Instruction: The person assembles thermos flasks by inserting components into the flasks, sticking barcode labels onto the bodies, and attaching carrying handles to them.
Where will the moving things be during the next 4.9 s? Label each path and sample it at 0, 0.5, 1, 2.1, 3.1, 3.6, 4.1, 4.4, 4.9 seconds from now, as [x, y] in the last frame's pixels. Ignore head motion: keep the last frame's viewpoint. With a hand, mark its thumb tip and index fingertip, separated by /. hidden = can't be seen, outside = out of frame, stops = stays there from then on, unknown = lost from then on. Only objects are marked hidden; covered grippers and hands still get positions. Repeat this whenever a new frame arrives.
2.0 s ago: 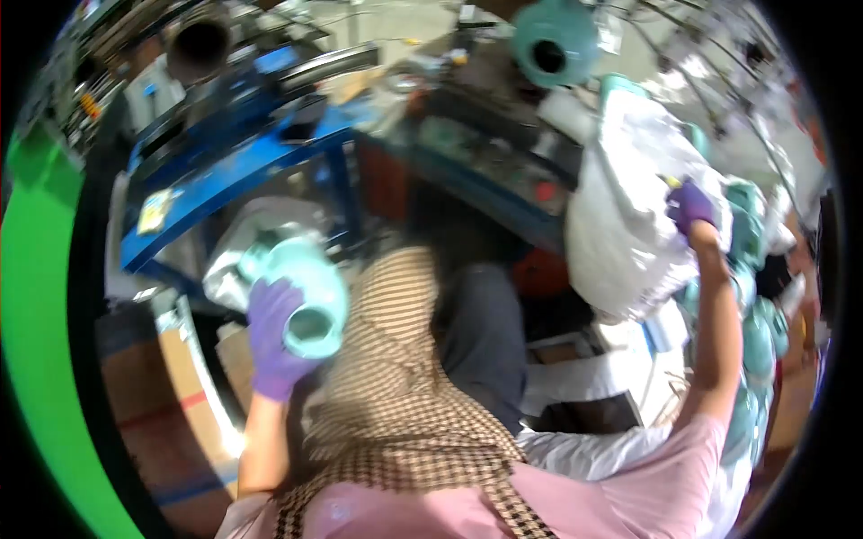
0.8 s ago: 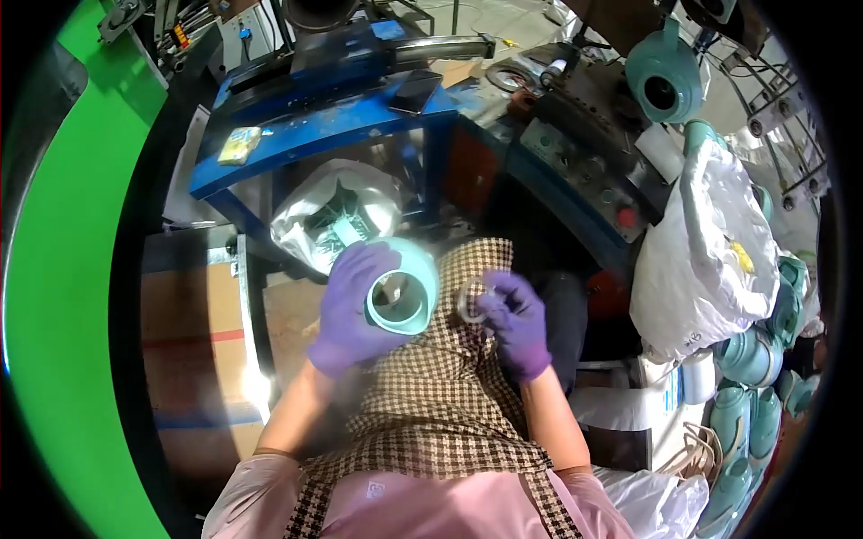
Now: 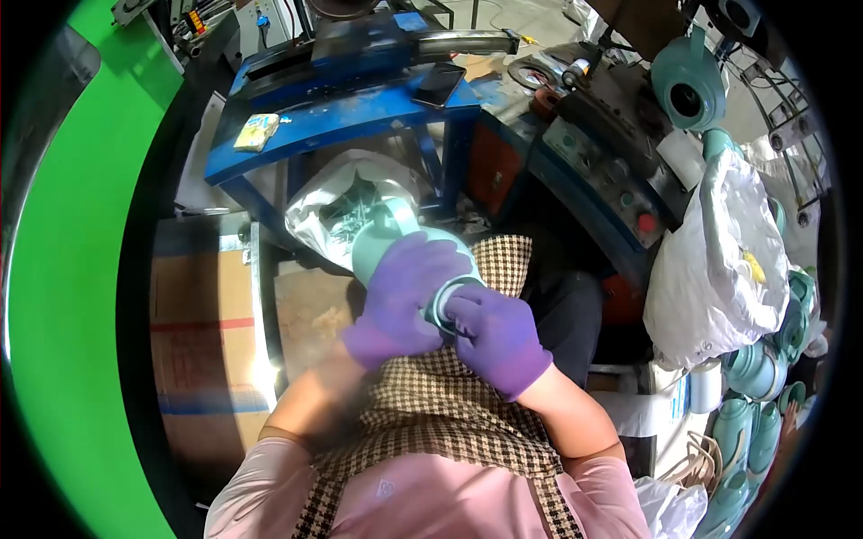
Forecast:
mint green thermos flask: [409, 263] [470, 265] [532, 292] [518, 287] outside outside stops
mint green thermos flask: [688, 84] [688, 84] [688, 84] [688, 84] [709, 85] [736, 337] [537, 249] [525, 328] [656, 337]
beige carrying handle: hidden hidden hidden hidden hidden hidden hidden [784, 424] [703, 142]
left hand: [450, 315]/[467, 269] [504, 333]/[513, 293] [468, 411]/[499, 408] [461, 380]/[441, 317] [360, 33]/outside [733, 331]/[724, 198] [522, 96]/[534, 90] [570, 213]/[555, 206] [645, 172]/[656, 193]
right hand: [460, 328]/[450, 315] [494, 367]/[486, 340] [672, 406]/[676, 405] [573, 205]/[605, 182] [679, 139]/[682, 131] [734, 398]/[760, 369] [709, 444]/[706, 455] [743, 438]/[752, 433] [657, 354]/[714, 312]

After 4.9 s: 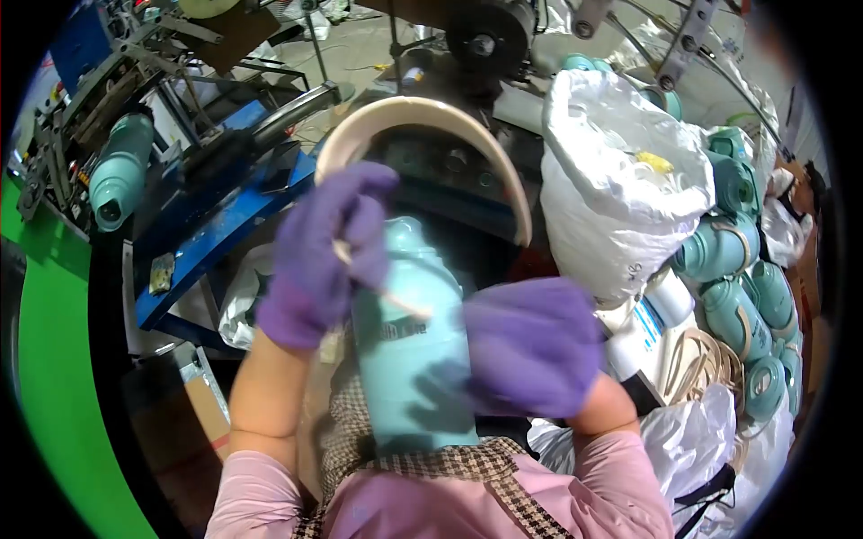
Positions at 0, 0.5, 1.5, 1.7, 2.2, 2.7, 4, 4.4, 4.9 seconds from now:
mint green thermos flask: [121, 168] [121, 168] [121, 168] [121, 168] [121, 168] [121, 168] [468, 71] [495, 30] [486, 41]
mint green thermos flask: [415, 344] [414, 334] [387, 332] [386, 333] [372, 334] [389, 327] [768, 336] [789, 373] [784, 259]
beige carrying handle: [425, 110] [417, 168] [411, 176] [428, 221] [369, 209] [366, 168] [770, 376] [787, 401] hidden
left hand: [361, 190]/[399, 194] [357, 214]/[371, 209] [361, 285]/[379, 259] [357, 311]/[376, 269] [326, 311]/[352, 284] [327, 235]/[361, 215] [444, 154]/[404, 112] [478, 73]/[479, 60] [324, 287]/[332, 277]
right hand: [458, 350]/[477, 288] [461, 225]/[446, 217] [456, 292]/[448, 241] [455, 324]/[444, 282] [446, 319]/[428, 280] [459, 203]/[416, 198] [715, 387]/[719, 362] [736, 398]/[745, 393] [775, 278]/[777, 286]

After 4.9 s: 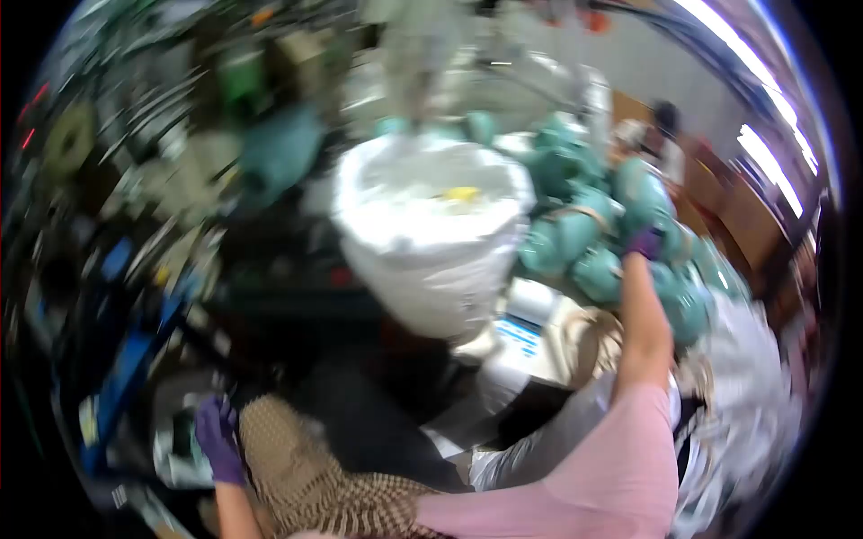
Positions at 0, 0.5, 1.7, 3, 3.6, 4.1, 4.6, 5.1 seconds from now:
white sack of green plastic parts: [186, 438] [186, 438] [192, 441] [184, 428] [168, 428] stops
left hand: [209, 409]/[214, 399] outside [198, 474]/[198, 478] [169, 414]/[161, 412] [184, 435]/[175, 431] [259, 485]/[258, 481] [255, 422]/[253, 401] [256, 427]/[252, 404]
right hand: [642, 220]/[649, 225] [520, 219]/[521, 198] [204, 425]/[202, 405] [176, 381]/[177, 378] [170, 398]/[171, 397] [172, 446]/[161, 434] [330, 426]/[310, 413] [328, 426]/[313, 417]

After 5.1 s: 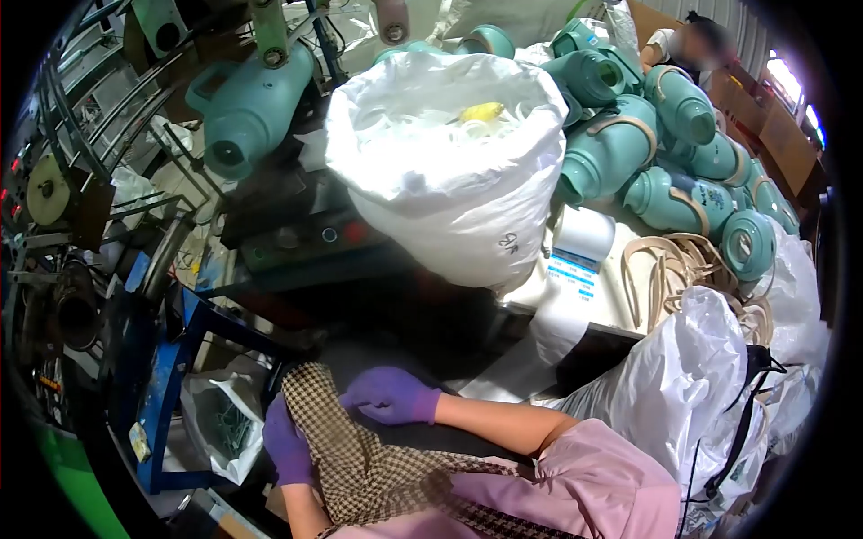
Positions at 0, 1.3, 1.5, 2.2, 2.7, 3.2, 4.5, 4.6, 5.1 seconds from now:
mint green thermos flask with beige handle: [610, 146] [610, 146] [610, 146] [610, 146] [610, 146] [622, 141] [626, 133] stops
roll of blue and white barcode labels: [581, 239] [581, 239] [581, 239] [581, 239] [581, 239] [581, 239] [578, 221] [581, 212] [572, 215]
left hand: [290, 416]/[283, 393] [276, 434]/[262, 413] [281, 437]/[266, 416] [241, 436]/[212, 424] [252, 435]/[230, 420] [305, 447]/[289, 422] [547, 332]/[542, 334] [555, 338]/[550, 345] [542, 393]/[539, 376]
right hand: [363, 408]/[345, 401] [405, 442]/[406, 438] [400, 439]/[405, 435] [389, 439]/[387, 431] [388, 434]/[389, 428] [563, 181]/[570, 146] [584, 252]/[582, 241] [589, 248]/[580, 221] [583, 217]/[566, 193]

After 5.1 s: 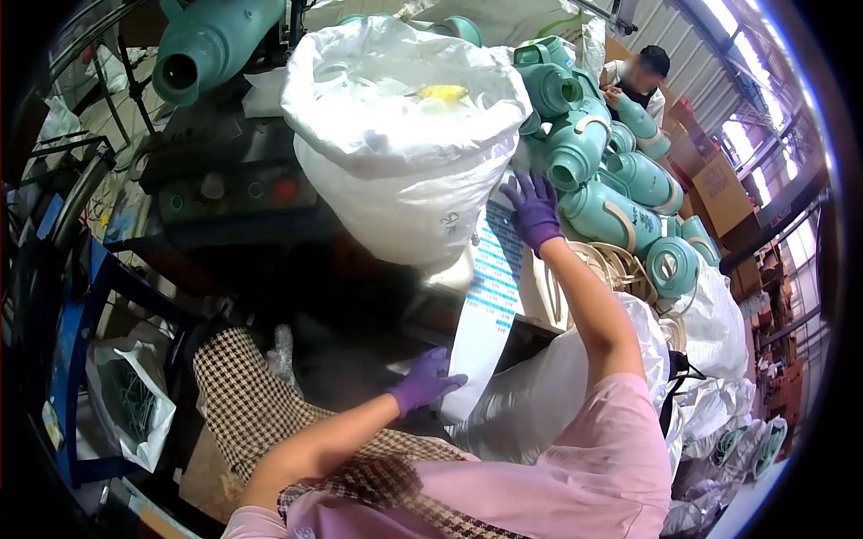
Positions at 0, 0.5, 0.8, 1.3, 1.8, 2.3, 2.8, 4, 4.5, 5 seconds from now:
mint green thermos flask: outside outside outside outside outside outside outside hidden [112, 508] [85, 430]
left hand: [464, 378]/[460, 361] [456, 377]/[449, 365] [447, 372]/[446, 367] [436, 378]/[435, 373] [419, 382]/[415, 373] [191, 494]/[192, 486] outside [147, 533]/[115, 523] [209, 462]/[169, 443] [100, 432]/[61, 421]
right hand: [517, 212]/[504, 187] [508, 229]/[535, 204] [418, 375]/[417, 350] [302, 435]/[271, 428] [350, 412]/[322, 395] [293, 404]/[273, 391] [257, 433]/[231, 429] [252, 447]/[227, 440] [247, 483]/[211, 467] [269, 420]/[234, 398]

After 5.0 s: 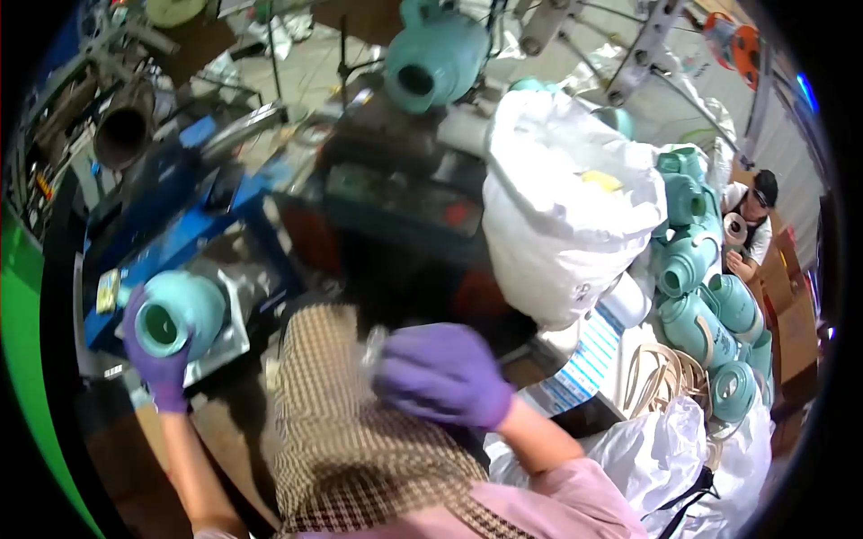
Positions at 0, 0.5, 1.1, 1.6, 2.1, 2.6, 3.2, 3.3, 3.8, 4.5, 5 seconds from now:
mint green thermos flask: [178, 317] [174, 333] [213, 390] [201, 382] [216, 362] [309, 337] [345, 344] [345, 342] [350, 346] [348, 341] [333, 343]
translucent white ring: hidden hidden [308, 382] [263, 395] hidden hidden hidden hidden hidden hidden hidden
small barcode label: hidden hidden hidden hidden hidden hidden hidden hidden [565, 418] [510, 410] [354, 294]
left hand: [184, 326]/[146, 295] [176, 356]/[129, 327] [276, 403]/[235, 367] [282, 398]/[249, 358] [297, 389]/[279, 359] [330, 437]/[345, 431] [357, 471]/[376, 466] [357, 469]/[373, 465] [363, 470]/[374, 466] [340, 438]/[373, 445] [354, 445]/[384, 433]
right hand: [401, 386]/[382, 357] [595, 174]/[595, 162] [325, 406]/[318, 383] [281, 421]/[245, 398] [296, 421]/[282, 411] [516, 411]/[527, 398] [554, 414]/[592, 403] [559, 415]/[595, 406] [562, 428]/[572, 422] [514, 417]/[522, 412] [369, 295]/[365, 286]

